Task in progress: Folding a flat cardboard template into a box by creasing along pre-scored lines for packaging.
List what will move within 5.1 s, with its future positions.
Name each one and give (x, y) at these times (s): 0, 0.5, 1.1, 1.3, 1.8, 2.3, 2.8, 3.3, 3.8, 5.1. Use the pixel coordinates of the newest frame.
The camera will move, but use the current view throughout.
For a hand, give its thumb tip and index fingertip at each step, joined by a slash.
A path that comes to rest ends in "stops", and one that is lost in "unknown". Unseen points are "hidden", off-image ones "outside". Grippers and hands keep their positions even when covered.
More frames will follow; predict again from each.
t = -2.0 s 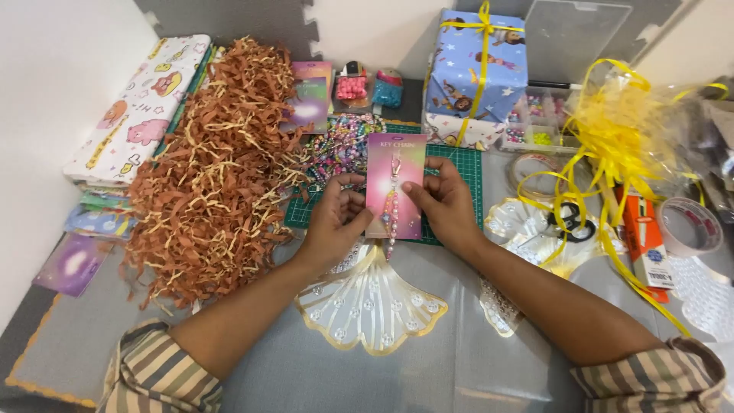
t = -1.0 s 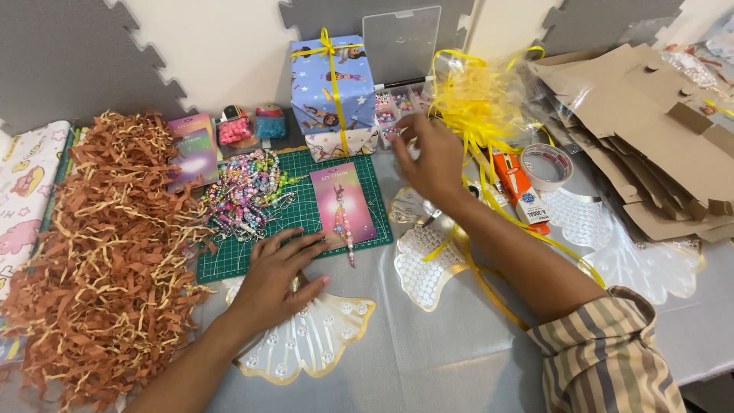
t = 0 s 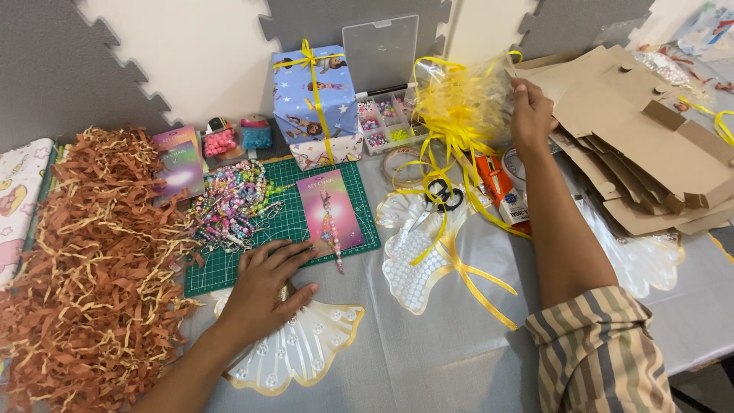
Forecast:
clear plastic sleeve: (514, 86) (468, 71) (294, 264) (305, 276) (307, 272) (304, 295) (308, 298) (308, 291) (305, 282) (311, 263)
left hand: (314, 286)/(319, 251) (315, 287)/(312, 245) (292, 308)/(301, 260) (296, 283)/(307, 277) (302, 273)/(304, 253) (302, 272)/(300, 252) (311, 281)/(297, 248) (308, 281)/(296, 244) (307, 278)/(302, 248) (309, 279)/(295, 246)
right hand: (522, 86)/(508, 81) (474, 77)/(467, 44) (339, 257)/(330, 240) (333, 250)/(326, 241) (330, 246)/(323, 230) (328, 254)/(337, 242) (323, 258)/(312, 264) (324, 255)/(310, 256) (339, 237)/(319, 235) (326, 213)/(324, 185)

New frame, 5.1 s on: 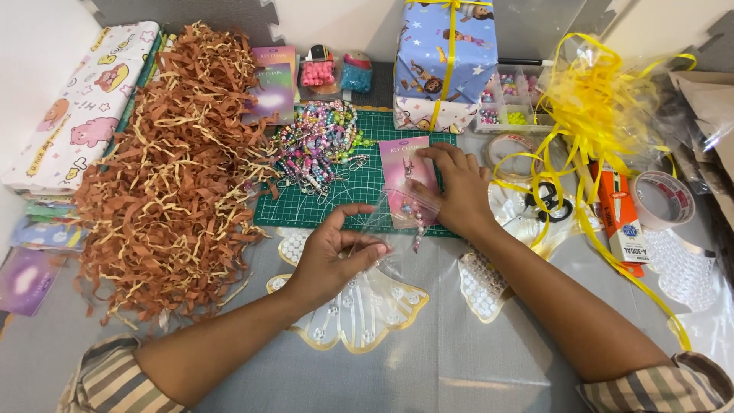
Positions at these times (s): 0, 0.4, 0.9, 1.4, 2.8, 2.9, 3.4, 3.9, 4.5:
pink card with beaded keychain: (408, 181) (411, 182) (418, 191) (472, 132) (427, 166) (423, 170) (416, 178) (406, 185) (405, 188)
clear plastic sleeve: (390, 235) (384, 234) (375, 219) (367, 220) (369, 240) (368, 242) (366, 243) stops
left hand: (385, 252)/(377, 211) (380, 245)/(372, 210) (374, 237)/(366, 205) (362, 224)/(347, 192) (363, 237)/(374, 215) (362, 237)/(371, 216) (357, 228)/(364, 207) (357, 223)/(361, 212) (369, 225)/(376, 203)
right hand: (412, 184)/(418, 153) (408, 191)/(434, 141) (438, 172)/(439, 176) (489, 144)/(489, 148) (446, 172)/(450, 172) (440, 173)/(444, 172) (432, 183)/(436, 174) (442, 175)/(451, 148) (442, 176)/(454, 147)

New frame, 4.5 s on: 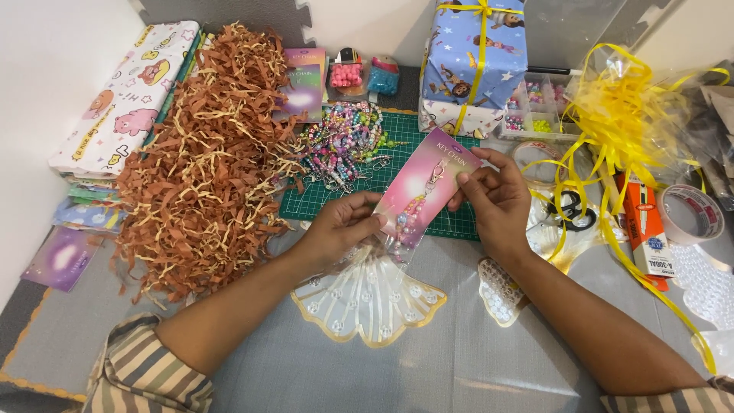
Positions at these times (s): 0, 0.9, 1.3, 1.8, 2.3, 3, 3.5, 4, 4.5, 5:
pink card with beaded keychain: (425, 187) (416, 193) (417, 196) (406, 206) (401, 210) (418, 184) stops
left hand: (389, 221)/(396, 201) (384, 225)/(387, 198) (382, 228)/(390, 211) (385, 224)/(391, 209) (393, 223)/(400, 212) (392, 251)/(393, 210) (392, 261)/(395, 211) (391, 260)/(390, 207) (390, 258)/(385, 207) (393, 253)/(392, 210)
right hand: (463, 176)/(476, 149) (453, 185)/(463, 156) (451, 184)/(458, 156) (439, 193)/(444, 163) (427, 205)/(437, 162) (451, 189)/(472, 150) (450, 189)/(471, 149) (450, 189)/(472, 150) (451, 188)/(473, 149) (449, 185)/(466, 148)

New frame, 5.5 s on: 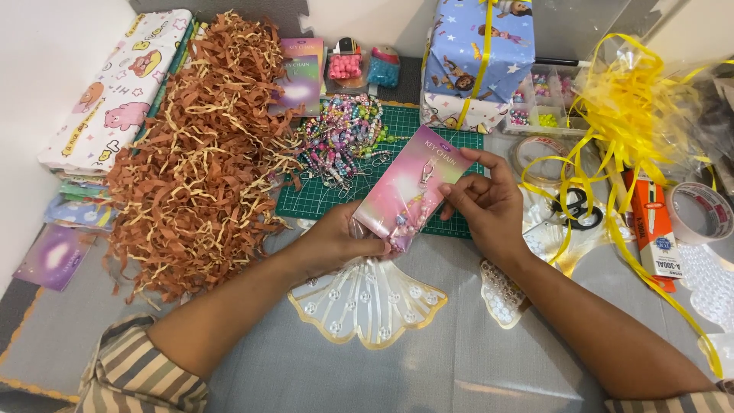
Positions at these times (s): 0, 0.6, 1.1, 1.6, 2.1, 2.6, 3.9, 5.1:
pink card with beaded keychain: (412, 188) (406, 203) (405, 204) (403, 206) (395, 221) (395, 224) (388, 232) (399, 253)
clear plastic sleeve: (380, 235) (384, 236) (383, 236) (385, 237) (387, 236) (390, 230) (390, 225) (399, 246)
left hand: (389, 252)/(391, 226) (395, 266)/(401, 221) (396, 256)/(394, 211) (395, 271)/(397, 216) (397, 268)/(399, 227) (394, 243)/(396, 221) (389, 228)/(394, 208) (378, 208)/(376, 199)
right hand: (445, 189)/(464, 149) (438, 200)/(452, 158) (439, 195)/(447, 161) (439, 194)/(445, 164) (435, 192)/(435, 178) (437, 193)/(433, 174) (435, 197)/(424, 180) (428, 215)/(425, 207)

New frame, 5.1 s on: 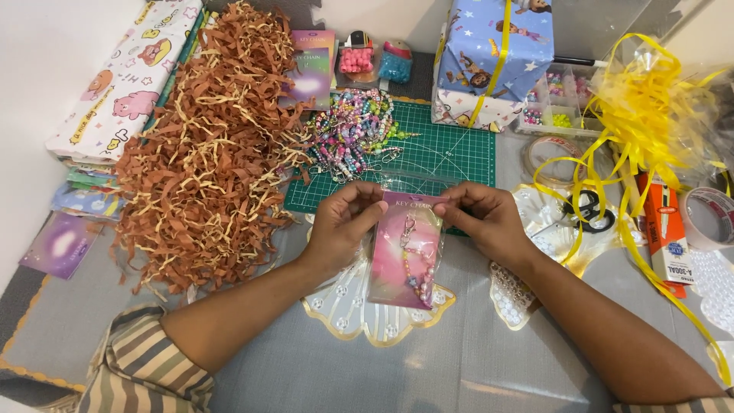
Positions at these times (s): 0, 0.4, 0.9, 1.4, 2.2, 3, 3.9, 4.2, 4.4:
pink card with beaded keychain: (407, 250) (409, 256) (414, 259) (415, 261) (416, 255) (412, 237) (412, 233) (416, 238) (427, 217)
clear plastic sleeve: (407, 243) (409, 252) (414, 259) (415, 261) (416, 255) (412, 237) (412, 233) (416, 238) (427, 217)
left hand: (387, 204)/(385, 195) (386, 203)/(387, 193) (390, 211)/(393, 206) (394, 213)/(397, 195) (391, 211)/(395, 201) (376, 197)/(381, 191) (382, 200)/(383, 203) (392, 207)/(392, 201) (382, 201)/(378, 178)
right hand: (437, 212)/(434, 204) (436, 214)/(433, 204) (441, 209)/(436, 201) (445, 208)/(436, 206) (436, 207)/(430, 208) (444, 206)/(444, 182) (435, 206)/(427, 198) (436, 202)/(430, 194) (452, 186)/(449, 186)

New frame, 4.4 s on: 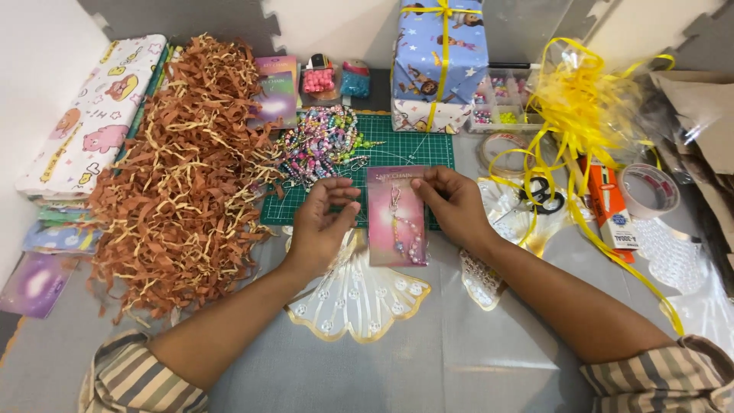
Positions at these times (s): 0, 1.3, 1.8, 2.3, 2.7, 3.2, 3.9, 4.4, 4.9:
pink card with beaded keychain: (397, 216) (468, 182) stops
clear plastic sleeve: (397, 216) (468, 182) stops
flat cardboard box template: (706, 115) (706, 115) (706, 115) outside outside outside (509, 189) (412, 231) (416, 237)
left hand: (354, 205)/(348, 184) (348, 212)/(348, 191) (348, 211)/(347, 192) (338, 214)/(338, 192) (339, 214)/(338, 192) (342, 215)/(341, 193) (319, 190)/(349, 192) (274, 176)/(330, 176) (311, 215)/(296, 186)
right hand: (418, 186)/(415, 186) (491, 160)/(496, 143) (571, 109)/(570, 112) (730, 189)/outside outside outside (471, 223)/(484, 221) (407, 342)/(394, 322) (485, 176)/(478, 162)

